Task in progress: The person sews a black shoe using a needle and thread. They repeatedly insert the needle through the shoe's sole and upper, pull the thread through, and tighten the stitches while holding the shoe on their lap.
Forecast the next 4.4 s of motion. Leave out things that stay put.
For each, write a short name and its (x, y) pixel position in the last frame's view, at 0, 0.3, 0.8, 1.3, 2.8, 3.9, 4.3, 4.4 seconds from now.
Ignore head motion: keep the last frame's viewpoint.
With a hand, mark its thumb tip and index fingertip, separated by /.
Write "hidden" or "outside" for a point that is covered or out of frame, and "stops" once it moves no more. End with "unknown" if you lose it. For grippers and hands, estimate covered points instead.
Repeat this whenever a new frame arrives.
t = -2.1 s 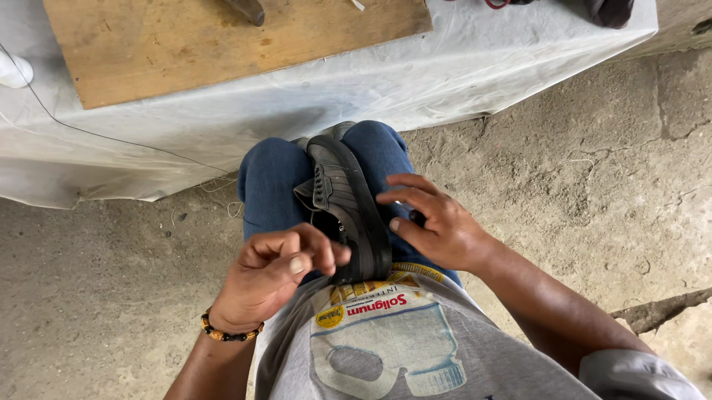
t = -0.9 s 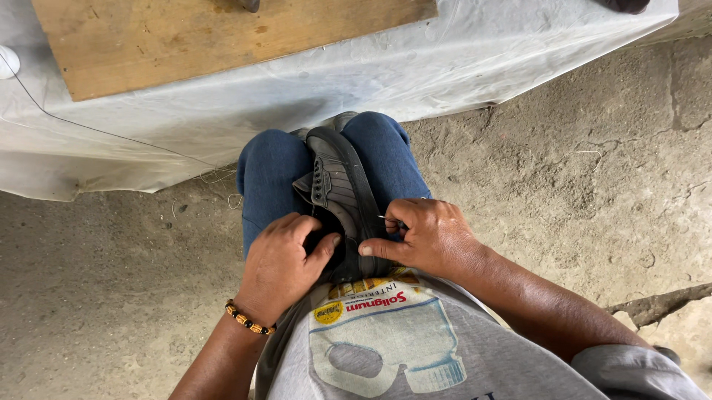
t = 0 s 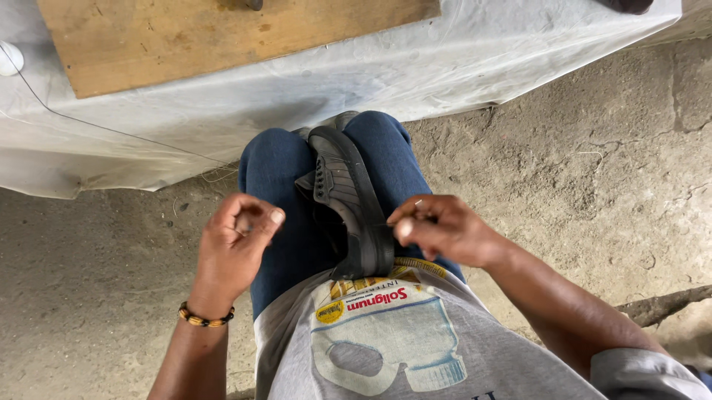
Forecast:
sewing awl with black and red handle: (424, 213) (454, 192) (416, 237) (412, 235) (393, 231) (408, 225) (397, 227) (398, 228)
black sewing thread: (145, 139) (144, 136) (159, 138) (159, 138) (159, 138) (140, 134) (128, 129) (133, 132)
left hand: (278, 215)/(270, 213) (358, 250)/(352, 238) (381, 257)/(383, 237) (370, 257)/(376, 237) (364, 261)/(372, 245) (360, 241)/(364, 239) (341, 239)/(352, 240) (350, 238)/(364, 234)
right hand: (397, 229)/(395, 229) (445, 201)/(433, 190) (418, 243)/(400, 226) (416, 240)/(399, 225) (397, 234)/(392, 238) (404, 234)/(402, 226) (402, 229)/(412, 227) (399, 231)/(407, 226)

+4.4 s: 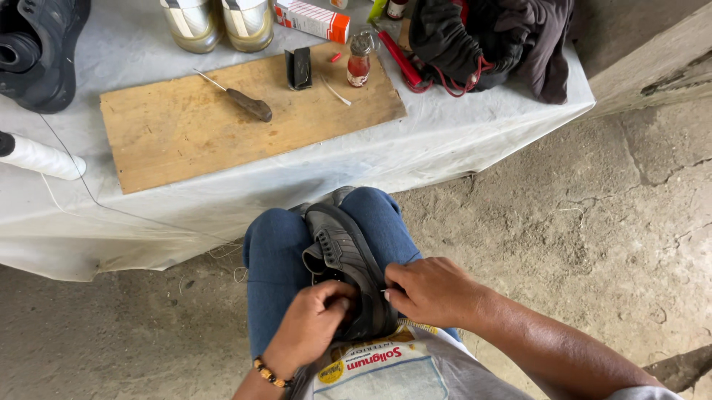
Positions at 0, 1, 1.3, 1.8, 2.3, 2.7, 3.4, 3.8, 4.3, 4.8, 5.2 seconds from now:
sewing awl with black and red handle: (389, 290) (413, 278) (393, 293) (407, 287) (399, 293) (391, 280) (398, 285) (413, 271) (443, 292) (402, 267) (448, 245)
black sewing thread: (161, 220) (172, 225) (178, 225) stops
left hand: (346, 302)/(359, 298) (357, 308)/(371, 299) (356, 301)/(363, 290) (356, 299)/(360, 293) (279, 290)/(282, 282) (347, 306)/(352, 295) (354, 303)/(355, 290) (337, 284)/(339, 265) (383, 254)/(383, 254) (364, 243)/(363, 232) (390, 269)/(391, 270)
right hand: (390, 292)/(398, 288) (388, 297)/(425, 279) (387, 297)/(388, 304) (388, 321)/(399, 297) (378, 313)/(390, 293) (391, 282)/(385, 274) (403, 287)/(398, 282) (422, 278)/(409, 291) (424, 312)/(420, 302) (377, 274)/(380, 279) (430, 258)/(421, 251)

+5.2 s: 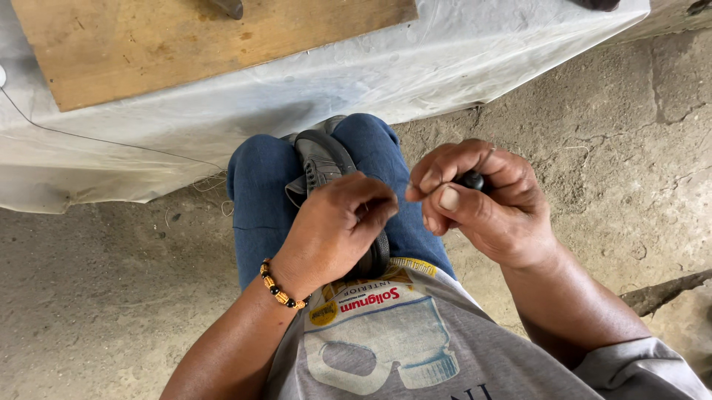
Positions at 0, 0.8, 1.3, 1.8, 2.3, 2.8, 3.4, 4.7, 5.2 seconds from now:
dark gray sneaker with black sole: (339, 183) (339, 183) (347, 203) (346, 202) (342, 200) stops
sewing awl with black and red handle: (469, 180) (528, 126) (396, 219) (413, 230) (394, 231) (392, 230) (442, 191) (389, 236) (385, 237)
left hand: (392, 206)/(392, 208) (331, 194)/(330, 187) (338, 239)/(332, 235) (331, 250)/(338, 238) (340, 243)/(318, 238) (305, 229)/(280, 243) (331, 247)/(317, 231) (366, 261)/(371, 244) (363, 260)/(363, 252)
right hand: (445, 195)/(433, 187) (486, 125)/(489, 121) (387, 222)/(389, 217) (380, 243)/(391, 217) (362, 251)/(393, 236) (361, 249)/(391, 236) (435, 200)/(430, 191) (401, 242)/(398, 244) (400, 240)/(410, 246)

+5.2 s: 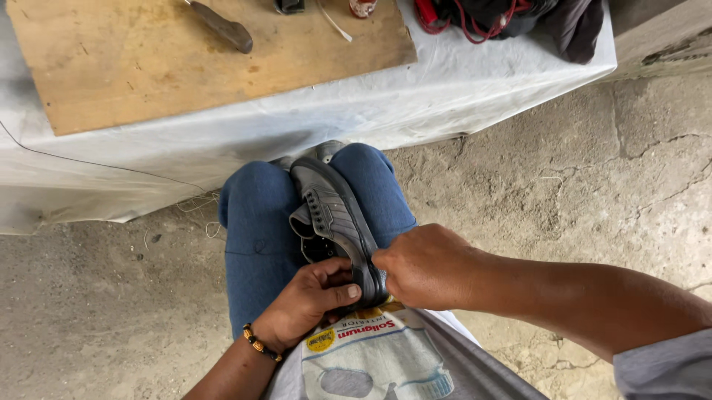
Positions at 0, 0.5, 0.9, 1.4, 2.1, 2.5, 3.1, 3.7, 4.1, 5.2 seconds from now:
sewing awl with black and red handle: (380, 268) (374, 270) (376, 263) (391, 257) (384, 261) (393, 265) (408, 252) (402, 255) (401, 260) (403, 262)
black sewing thread: (128, 169) (128, 169) (128, 169) (118, 165) (123, 178) (140, 174) stops
left hand: (359, 291)/(358, 283) (352, 291)/(353, 278) (350, 288)/(361, 269) (344, 271)/(355, 256) (345, 267)/(349, 262) (350, 272)/(363, 260) (348, 269)/(355, 259) (324, 259)/(311, 277) (281, 253)/(266, 253) (318, 261)/(313, 246)
right hand: (395, 271)/(404, 277) (382, 274)/(391, 271) (379, 268)/(383, 265) (393, 265)/(387, 258) (389, 264)/(386, 256) (389, 270)/(394, 262) (383, 276)/(406, 258) (372, 281)/(393, 259) (390, 271)/(387, 258) (401, 263)/(392, 261)

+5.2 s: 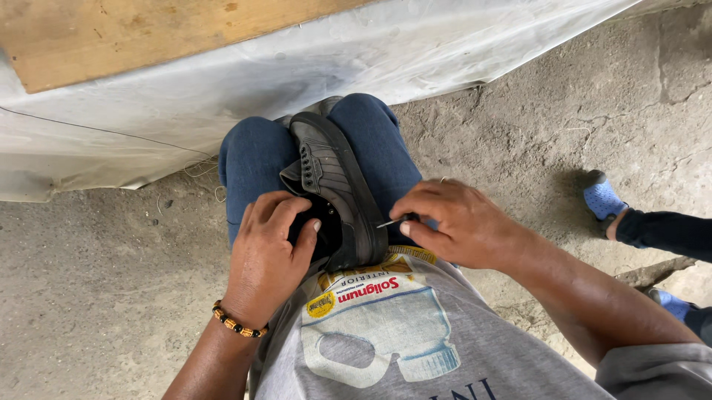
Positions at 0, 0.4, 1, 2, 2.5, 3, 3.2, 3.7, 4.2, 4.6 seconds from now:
dark gray sneaker with black sole: (339, 187) (333, 179) (345, 207) (345, 207) (339, 191) (336, 191) (338, 191) (333, 190) (331, 188) (336, 191)
sewing awl with black and red handle: (404, 219) (480, 195) (396, 203) (418, 177) (394, 208) (422, 217) (408, 222) (394, 222) (394, 225) (422, 212)
black sewing thread: (128, 134) (113, 140) (107, 133) (105, 136) (119, 135) stops
left hand: (315, 220)/(309, 204) (365, 218)/(368, 196) (350, 151)/(356, 144) (347, 144)/(339, 109) (322, 233)/(318, 232) (327, 239)/(334, 229) (331, 238)/(343, 226) (324, 230)/(307, 230) (295, 221)/(269, 237) (268, 218)/(253, 210)
right hand: (402, 220)/(392, 218) (488, 193)/(456, 204) (368, 220)/(358, 197) (386, 191)/(382, 190) (386, 214)/(369, 194) (386, 234)/(387, 201) (368, 239)/(388, 211) (360, 240)/(386, 224) (358, 238)/(387, 227) (382, 229)/(390, 216)

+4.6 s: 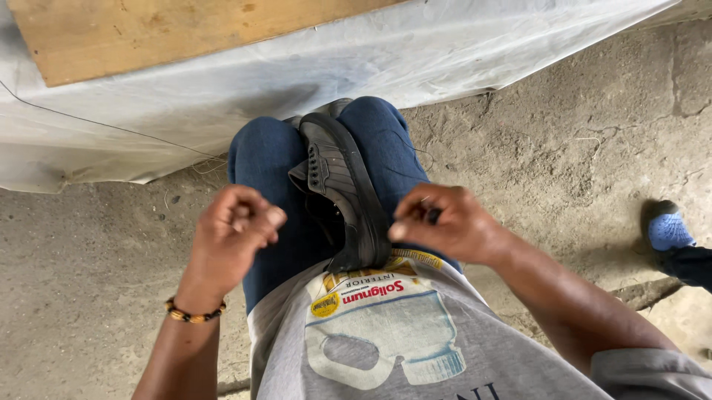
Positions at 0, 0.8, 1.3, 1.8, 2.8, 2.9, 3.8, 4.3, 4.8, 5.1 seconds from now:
sewing awl with black and red handle: (431, 216) (414, 233) (410, 232) (395, 230) (404, 224) (405, 223) (402, 222) (403, 223) (425, 213) (468, 186)
left hand: (277, 215)/(262, 207) (367, 245)/(375, 234) (367, 247)/(375, 234) (369, 251)/(377, 238) (357, 232)/(362, 222) (340, 220)/(344, 209) (326, 237)/(334, 235) (357, 227)/(373, 218) (365, 232)/(366, 215) (367, 234)/(367, 216)
right hand: (390, 231)/(398, 219) (418, 239)/(396, 220) (417, 237)/(396, 224) (409, 235)/(398, 236) (405, 232)/(399, 226) (404, 233)/(399, 224) (406, 229)/(412, 221) (402, 228)/(406, 220) (391, 241)/(424, 215) (468, 176)/(453, 186)

